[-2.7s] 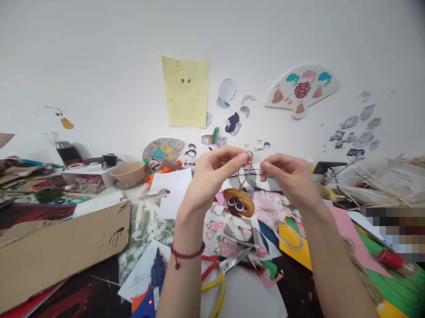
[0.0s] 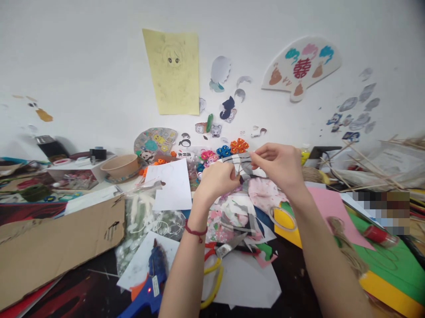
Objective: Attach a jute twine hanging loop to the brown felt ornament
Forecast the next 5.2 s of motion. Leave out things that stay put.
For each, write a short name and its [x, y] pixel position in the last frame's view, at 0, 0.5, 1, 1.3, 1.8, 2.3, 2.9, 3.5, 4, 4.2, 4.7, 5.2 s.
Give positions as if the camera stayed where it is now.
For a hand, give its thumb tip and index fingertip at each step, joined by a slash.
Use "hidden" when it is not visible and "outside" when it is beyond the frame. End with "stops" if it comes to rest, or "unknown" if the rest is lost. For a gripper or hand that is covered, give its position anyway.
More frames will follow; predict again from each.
brown ornament with cartoon eyes and twine loop: [240, 181] [240, 188] [240, 187] [243, 187] [249, 188] [238, 204] [250, 227] [254, 216] [232, 228] [227, 249] [220, 261] [219, 264]
scissors with red and yellow handles: [221, 251] [221, 251] [221, 251] [221, 251] [221, 251] [221, 251] [217, 254] [205, 239] [202, 232] stops
left hand: [236, 179]/[232, 182] [236, 183]/[231, 184] [247, 169]/[238, 167] [243, 163]/[240, 166] [235, 159]/[233, 164] [174, 249]/[169, 261] [199, 276]/[203, 267] [210, 264]/[199, 252] [204, 245]/[188, 224] [206, 243]/[191, 227] stops
right hand: [250, 154]/[251, 159] [248, 155]/[247, 158] [249, 153]/[248, 155] [251, 152]/[251, 155] [253, 150]/[256, 156] [241, 161]/[251, 173] [247, 164]/[251, 171] [266, 152]/[266, 166] [267, 155]/[264, 167] [263, 160]/[257, 174] [250, 174]/[247, 188] [245, 177]/[244, 188]

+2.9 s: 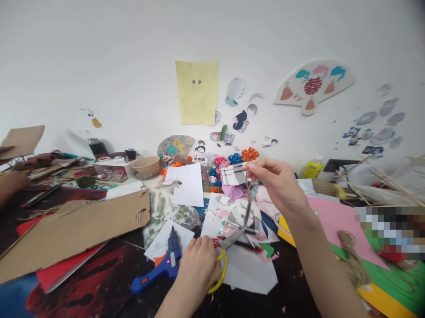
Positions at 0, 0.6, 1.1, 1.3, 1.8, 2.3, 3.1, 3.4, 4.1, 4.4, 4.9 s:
brown ornament with cartoon eyes and twine loop: [248, 210] [251, 203] [234, 207] [230, 219] [225, 224] [224, 225] [229, 228] [220, 229] [226, 219] [236, 222] [242, 213]
scissors with red and yellow handles: [223, 245] [214, 227] [212, 219] [216, 220] [216, 219] [215, 220] [213, 220] [204, 219] [218, 178] [227, 179] [222, 185]
left hand: [208, 258]/[211, 253] [217, 245]/[209, 235] [213, 229]/[203, 211] [215, 228]/[205, 213] [212, 229]/[206, 212] [214, 228]/[207, 213] [214, 228]/[206, 219] [215, 216]/[208, 215] [236, 190]/[216, 190] [245, 194]/[226, 191] [234, 194]/[223, 197]
right hand: [248, 166]/[252, 172] [262, 159]/[262, 168] [260, 160]/[258, 169] [256, 163]/[254, 173] [248, 171]/[246, 181] [244, 173]/[244, 182] [246, 172]/[243, 179] [234, 180]/[232, 191] [245, 172]/[240, 170] [251, 183]/[247, 180] [254, 180]/[258, 189]

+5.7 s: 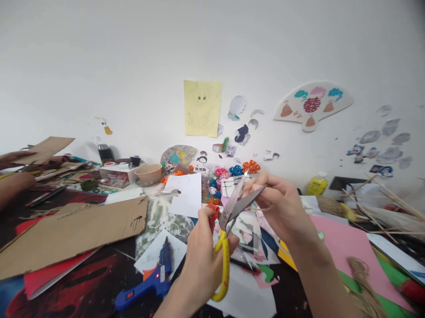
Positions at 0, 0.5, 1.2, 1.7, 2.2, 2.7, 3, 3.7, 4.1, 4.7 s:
brown ornament with cartoon eyes and twine loop: [232, 222] hidden hidden hidden [234, 216] [276, 219] [254, 216] [274, 215] [241, 204] [236, 201]
scissors with red and yellow handles: [223, 221] [223, 220] [221, 221] [222, 222] [211, 219] [229, 261] [231, 266] stops
left hand: [231, 233]/[219, 221] [230, 231]/[219, 222] [227, 229]/[217, 223] [228, 227]/[217, 227] [220, 220]/[209, 232] [219, 276]/[218, 268] [220, 281]/[221, 269] [276, 185]/[272, 188] [256, 178]/[253, 184] [246, 166]/[246, 170]
right hand: [250, 188]/[256, 197] [246, 189]/[253, 200] [244, 185]/[246, 195] [246, 185]/[251, 196] [253, 180]/[253, 186] [268, 174]/[265, 173] [266, 174]/[258, 178] [279, 174]/[273, 170] [256, 175]/[257, 169] [235, 189]/[235, 179]

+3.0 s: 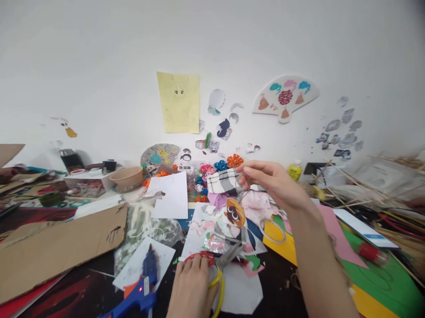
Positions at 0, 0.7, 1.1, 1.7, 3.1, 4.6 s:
brown ornament with cartoon eyes and twine loop: [235, 213] [253, 209] [222, 202] [217, 199] [217, 196] [221, 197]
left hand: [209, 281]/[210, 268] [254, 179]/[250, 182] [235, 173]/[233, 180] [225, 162]/[225, 167] [228, 160]/[225, 170] [226, 166]/[227, 170]
right hand: [244, 169]/[237, 173] [256, 167]/[251, 164] [235, 171]/[236, 164] [216, 187]/[216, 176] [222, 189]/[219, 188] [229, 176]/[228, 174]

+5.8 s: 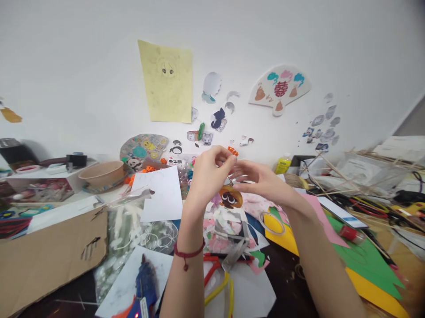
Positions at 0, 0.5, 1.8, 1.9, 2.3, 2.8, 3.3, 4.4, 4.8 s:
brown ornament with cartoon eyes and twine loop: [230, 197] [239, 202] [233, 198] [233, 198] [229, 198] [226, 196] [237, 205] [255, 190] [253, 189]
left hand: [234, 158]/[235, 163] [238, 153]/[234, 157] [248, 159]/[250, 167] [246, 159]/[248, 166] [240, 158]/[243, 164] [236, 158]/[237, 163] [235, 152]/[235, 158] [233, 164]/[243, 146] [242, 148]/[235, 175]
right hand: [232, 185]/[226, 168] [233, 188]/[229, 191] [238, 194]/[231, 195] [240, 195]/[231, 191] [243, 178]/[236, 165] [232, 182]/[231, 167] [233, 190]/[227, 193] [249, 180]/[245, 183] [246, 178]/[243, 181]

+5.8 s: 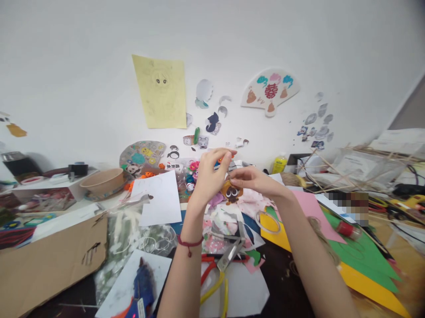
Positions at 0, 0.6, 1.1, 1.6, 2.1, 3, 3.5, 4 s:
brown ornament with cartoon eyes and twine loop: [232, 192] [223, 187] [219, 186] [222, 184] [220, 189] [220, 204] [221, 199] [215, 196]
left hand: [231, 152]/[240, 156] [225, 155]/[231, 150] [224, 153]/[234, 150] [224, 154]/[232, 151] [228, 153]/[230, 158] [224, 160]/[222, 174] [223, 159]/[220, 173] [221, 157]/[219, 171]
right hand: [231, 183]/[228, 186] [230, 178]/[223, 164] [237, 163]/[233, 160] [231, 171]/[226, 160] [227, 190]/[212, 166] [214, 191]/[214, 191] [218, 183]/[216, 190] [220, 186]/[218, 182]

